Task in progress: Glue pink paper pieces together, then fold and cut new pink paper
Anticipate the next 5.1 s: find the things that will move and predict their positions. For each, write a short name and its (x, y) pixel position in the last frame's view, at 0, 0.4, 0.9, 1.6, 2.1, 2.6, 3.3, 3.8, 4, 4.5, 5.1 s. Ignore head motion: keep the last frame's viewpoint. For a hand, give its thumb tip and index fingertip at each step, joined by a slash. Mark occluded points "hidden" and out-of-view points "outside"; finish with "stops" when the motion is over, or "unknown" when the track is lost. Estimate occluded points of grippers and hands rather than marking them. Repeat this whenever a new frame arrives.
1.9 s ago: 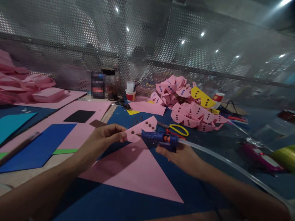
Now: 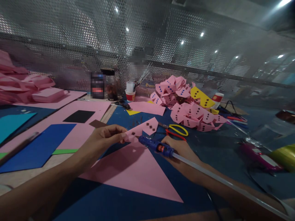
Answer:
blue hot glue gun: (157, 146) (161, 139) (167, 129) (164, 134) (162, 137) (162, 136) (158, 126) (156, 127) (158, 126) (157, 127) (159, 125)
pink paper cutout with brown diamonds: (141, 128) (140, 127) (131, 117) (121, 111) stops
left hand: (129, 134)/(127, 137) (127, 133)/(126, 135) (120, 126)/(118, 129) (111, 121)/(109, 119) stops
right hand: (160, 151)/(162, 151) (156, 147)/(159, 147) (160, 138)/(163, 142) (162, 141)/(165, 145) (160, 143)/(160, 140) (161, 142)/(163, 143) (157, 131)/(161, 135) (156, 132)/(157, 129) (157, 132)/(161, 135) (156, 133)/(158, 132) (157, 131)/(162, 136)

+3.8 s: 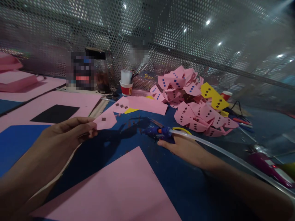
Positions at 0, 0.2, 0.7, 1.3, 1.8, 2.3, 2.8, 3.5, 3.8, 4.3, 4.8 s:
blue hot glue gun: (158, 132) (160, 131) (159, 133) (162, 130) (162, 133) (152, 158) (152, 168) (146, 141) (146, 148) (151, 153) (150, 153)
pink paper cutout with brown diamonds: (112, 111) (112, 111) (113, 112) (112, 112) (113, 112) (111, 111) (112, 112) (104, 108) (102, 105) (103, 107) (104, 107)
left hand: (99, 129)/(96, 123) (100, 128)/(96, 124) (101, 126)/(98, 124) (100, 129)/(97, 125) (100, 127)/(98, 126) (99, 126)/(95, 126) (99, 126)/(96, 125) (93, 122)/(89, 120) (89, 120)/(87, 119) stops
right hand: (159, 139)/(159, 134) (160, 139)/(164, 141) (159, 141)/(161, 138) (160, 139)/(165, 143) (158, 142)/(162, 144) (149, 171)/(157, 168) (150, 184)/(157, 177) (139, 155)/(139, 148) (141, 159)/(147, 160) (150, 164)/(156, 165) (150, 163)/(156, 166)

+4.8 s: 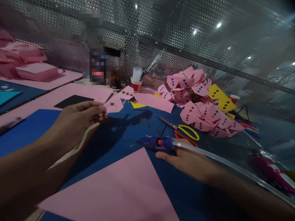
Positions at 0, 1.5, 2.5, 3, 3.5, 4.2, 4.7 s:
blue hot glue gun: (157, 144) (168, 132) (169, 134) (168, 136) (168, 139) (166, 141) (166, 141)
pink paper cutout with brown diamonds: (119, 98) (131, 110) (144, 122) stops
left hand: (107, 108)/(105, 108) (119, 116)/(117, 118) (128, 126)/(127, 130) stops
right hand: (157, 152)/(162, 156) (160, 146)/(164, 146) (161, 146)/(166, 150) (161, 146)/(165, 144) (160, 149)/(169, 156) (160, 151)/(163, 150) (160, 151)/(162, 146)

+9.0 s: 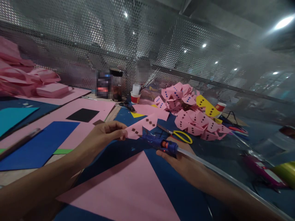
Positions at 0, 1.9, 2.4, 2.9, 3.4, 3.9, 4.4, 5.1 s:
blue hot glue gun: (160, 144) (146, 137) (144, 136) (149, 133) (154, 130) (153, 131) (154, 131) (151, 135)
pink paper cutout with brown diamonds: (141, 125) hidden hidden hidden (127, 119) (130, 122) stops
right hand: (157, 150)/(161, 149) (143, 145)/(149, 149) (142, 144)/(147, 149) (144, 141)/(150, 146) (146, 140)/(152, 143) (145, 140)/(151, 143) (146, 140)/(153, 144) (144, 143)/(148, 144)

